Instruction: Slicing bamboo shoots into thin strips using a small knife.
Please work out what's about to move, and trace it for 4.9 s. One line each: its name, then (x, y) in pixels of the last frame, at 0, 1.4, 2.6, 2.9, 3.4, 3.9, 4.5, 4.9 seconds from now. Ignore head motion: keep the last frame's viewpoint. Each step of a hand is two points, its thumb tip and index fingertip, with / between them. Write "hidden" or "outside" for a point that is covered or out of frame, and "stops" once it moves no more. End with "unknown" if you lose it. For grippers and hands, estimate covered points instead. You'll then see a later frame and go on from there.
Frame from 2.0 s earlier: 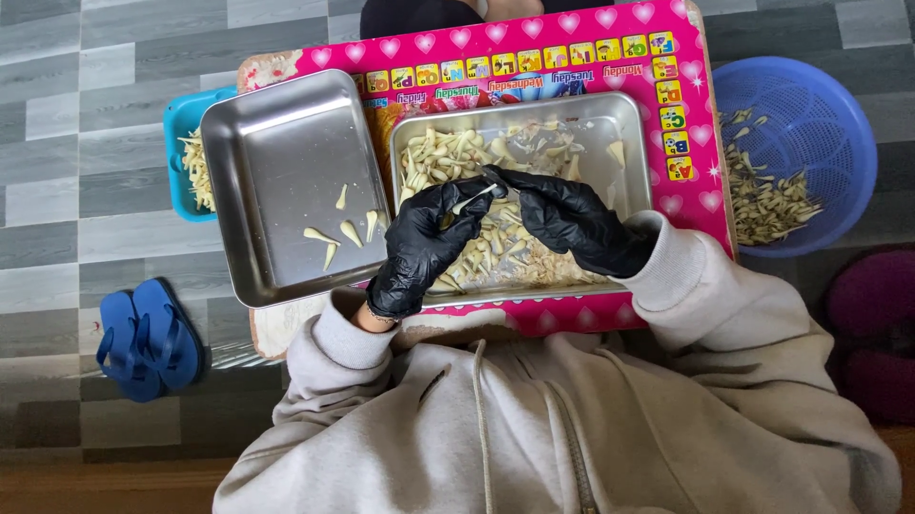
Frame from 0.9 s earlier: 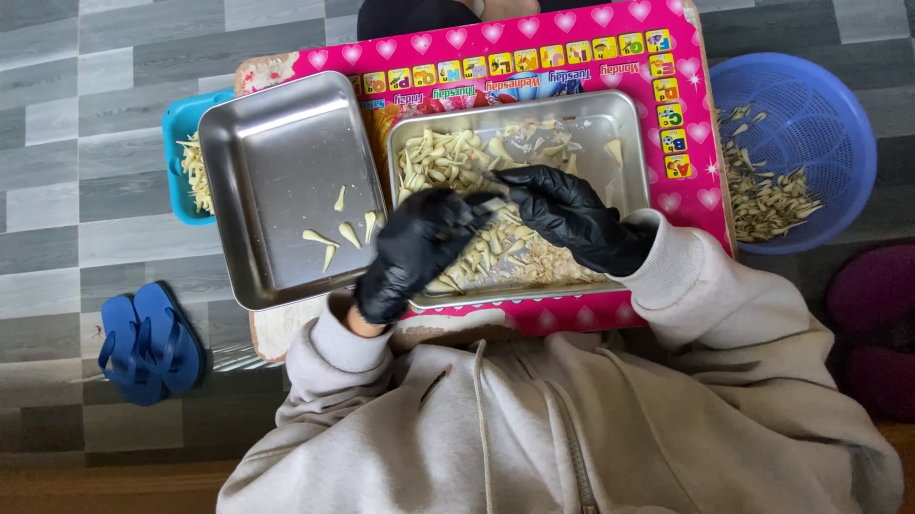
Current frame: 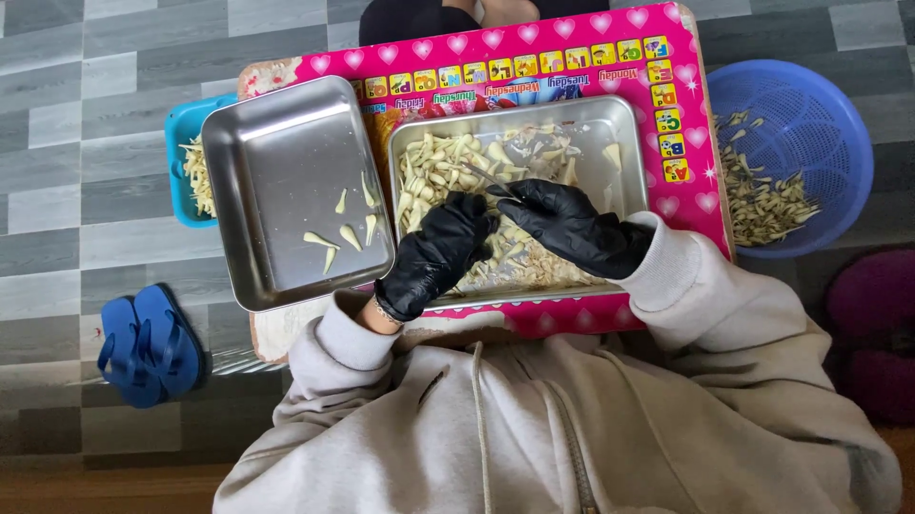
small knife: (493, 184) hidden hidden (503, 188) (504, 198) (511, 182) (496, 196) (482, 202)
pale tapered bamboo shoot: hidden (494, 206) (504, 212) (489, 212) (493, 200) (487, 189) (486, 197) (479, 204)
left hand: (479, 241)/(482, 221) (492, 225)/(488, 201) (487, 214)/(486, 206) (471, 207)/(490, 195) (498, 227)/(498, 220) (480, 204)/(491, 197) (484, 213)/(493, 206) (484, 218)/(492, 209)
right hand: (509, 212)/(504, 197) (511, 215)/(516, 207) (542, 196)/(541, 184) (523, 204)/(527, 188) (512, 219)/(519, 198) (542, 165)/(506, 166) (516, 216)/(491, 186) (520, 233)/(491, 195)

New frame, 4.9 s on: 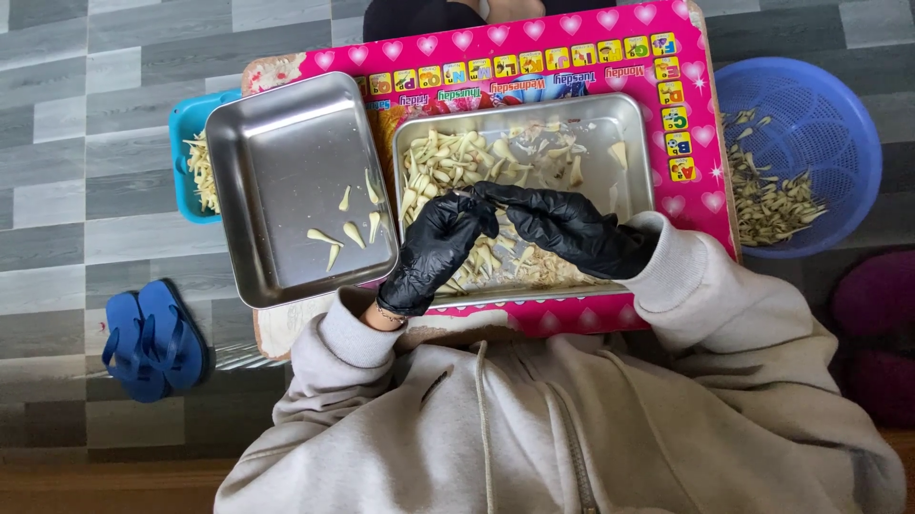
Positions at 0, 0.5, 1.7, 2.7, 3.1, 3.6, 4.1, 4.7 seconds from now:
small knife: (486, 198) (477, 209) (483, 203) (486, 190) (504, 189) (487, 190) (500, 188) (503, 190)
left hand: (488, 215)/(496, 206) (485, 215)/(492, 223) (489, 223)/(496, 226) (492, 211)/(495, 218) (497, 210)/(500, 215) (488, 215)/(497, 208) stops
right hand: (524, 231)/(495, 192) (514, 230)/(502, 203) (512, 215)/(492, 186) (509, 209)/(500, 175) (526, 210)/(502, 173) (520, 215)/(509, 185) (529, 208)/(518, 185) (525, 215)/(502, 181)

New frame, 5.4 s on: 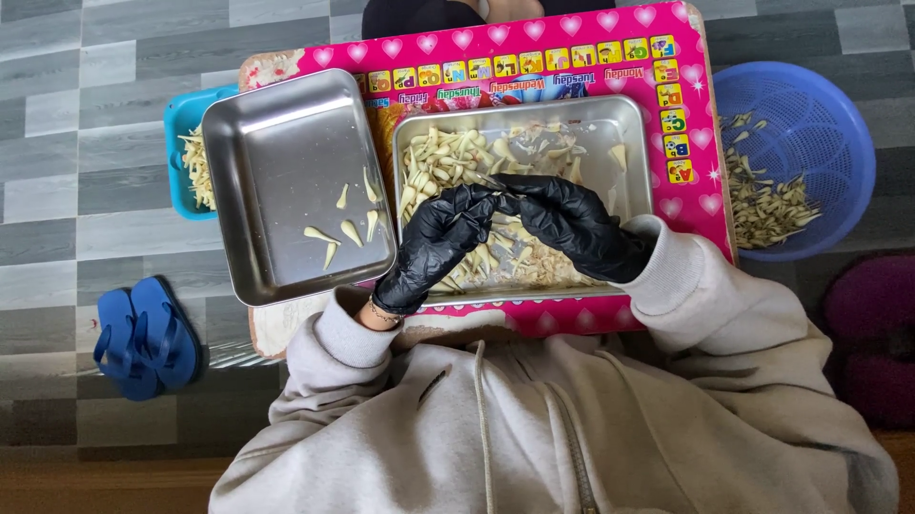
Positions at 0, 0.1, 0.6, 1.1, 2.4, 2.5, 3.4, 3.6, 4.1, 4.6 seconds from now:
left hand: (485, 210)/(493, 201) (483, 208)/(493, 201) (486, 215)/(491, 205) (491, 217)/(500, 210) (482, 222)/(497, 224) (488, 228)/(499, 219) (490, 219)/(497, 221) (491, 220)/(501, 224) (497, 222)/(505, 216) (484, 225)/(493, 216)
right hand: (528, 212)/(509, 185) (527, 216)/(506, 173) (521, 207)/(498, 168) (518, 212)/(509, 177) (520, 214)/(512, 192) (521, 207)/(511, 186) (523, 215)/(510, 179) stops

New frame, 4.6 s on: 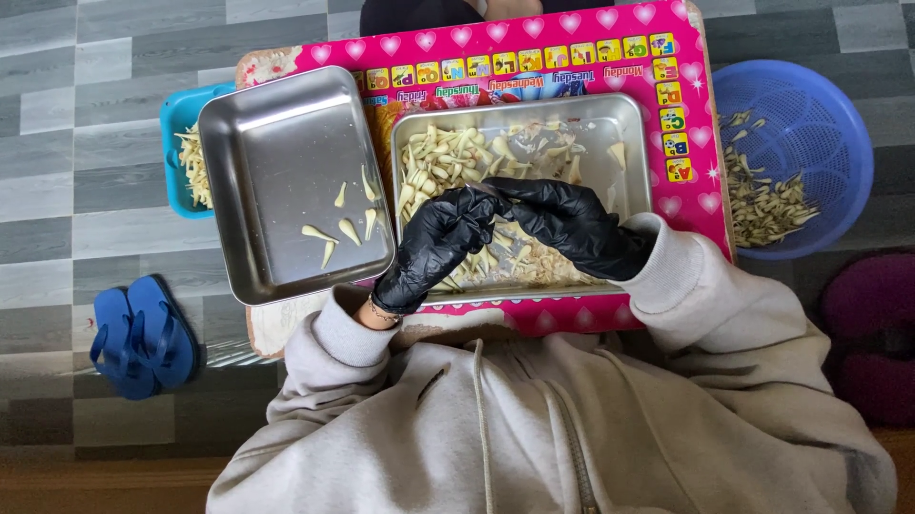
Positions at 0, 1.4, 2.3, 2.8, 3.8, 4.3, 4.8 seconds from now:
left hand: (484, 224)/(493, 215) (480, 219)/(483, 225) (479, 215)/(490, 236) (480, 219)/(491, 237) (484, 213)/(490, 200) stops
right hand: (514, 213)/(505, 181) (535, 201)/(505, 181) (525, 225)/(500, 192) (524, 220)/(500, 188) (522, 226)/(497, 194) (523, 214)/(511, 187) (515, 218)/(507, 180)

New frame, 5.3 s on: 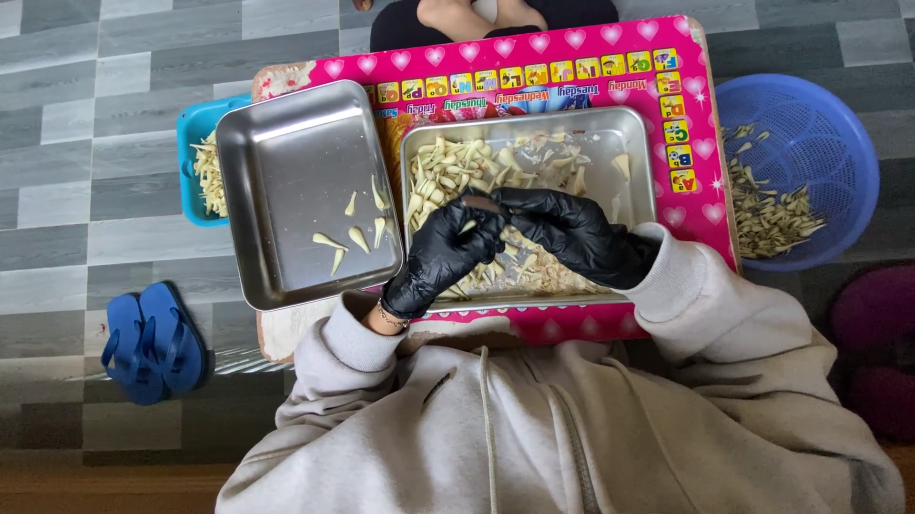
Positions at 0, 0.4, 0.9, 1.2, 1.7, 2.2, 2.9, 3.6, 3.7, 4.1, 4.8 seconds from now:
small knife: (486, 206) (494, 206) (502, 185) (486, 217) (489, 209) (487, 202) (485, 204) (487, 207) (487, 208) (488, 208) (488, 217)
pale tapered bamboo shoot: (475, 221) (476, 219) (479, 219) (490, 199) (495, 199) (499, 196) hidden hidden hidden hidden hidden
left hand: (501, 226)/(505, 218) (502, 222)/(502, 220) (506, 219)/(506, 219) (466, 193)/(473, 194) (478, 208)/(481, 187) (492, 215)/(499, 206) (496, 222)/(497, 219) (483, 218)/(501, 218) stops
right hand: (519, 223)/(510, 194) (518, 214)/(506, 171) (531, 204)/(520, 176) (508, 223)/(500, 171) (526, 219)/(495, 180) (504, 222)/(495, 178) (523, 231)/(500, 195) (532, 220)/(504, 188) (518, 229)/(501, 189) (511, 226)/(498, 191) (529, 224)/(505, 196)

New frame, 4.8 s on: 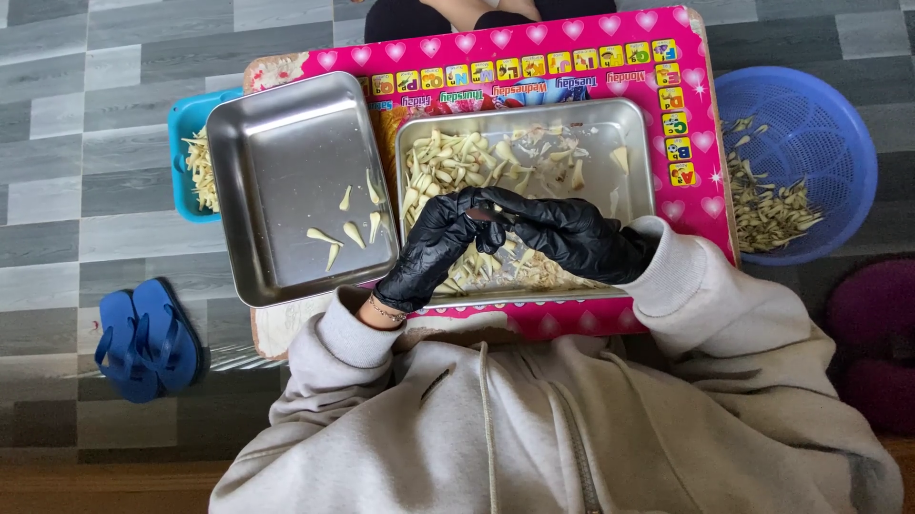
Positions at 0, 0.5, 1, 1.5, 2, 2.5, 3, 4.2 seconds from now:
pale tapered bamboo shoot: hidden hidden (498, 203) (489, 205) (480, 206) (472, 208) (473, 206) (466, 211)
left hand: (483, 218)/(504, 218) (483, 212)/(503, 232) (500, 210)/(503, 221) (497, 216)/(495, 226) (504, 221)/(501, 214) (496, 214)/(488, 207) (492, 212)/(488, 209) (495, 212)/(485, 199)
right hand: (529, 223)/(505, 194) (528, 208)/(505, 193) (520, 221)/(502, 181) (510, 228)/(489, 194) (526, 224)/(516, 194) (520, 220)/(505, 188) (529, 226)/(515, 201) (520, 223)/(503, 186)

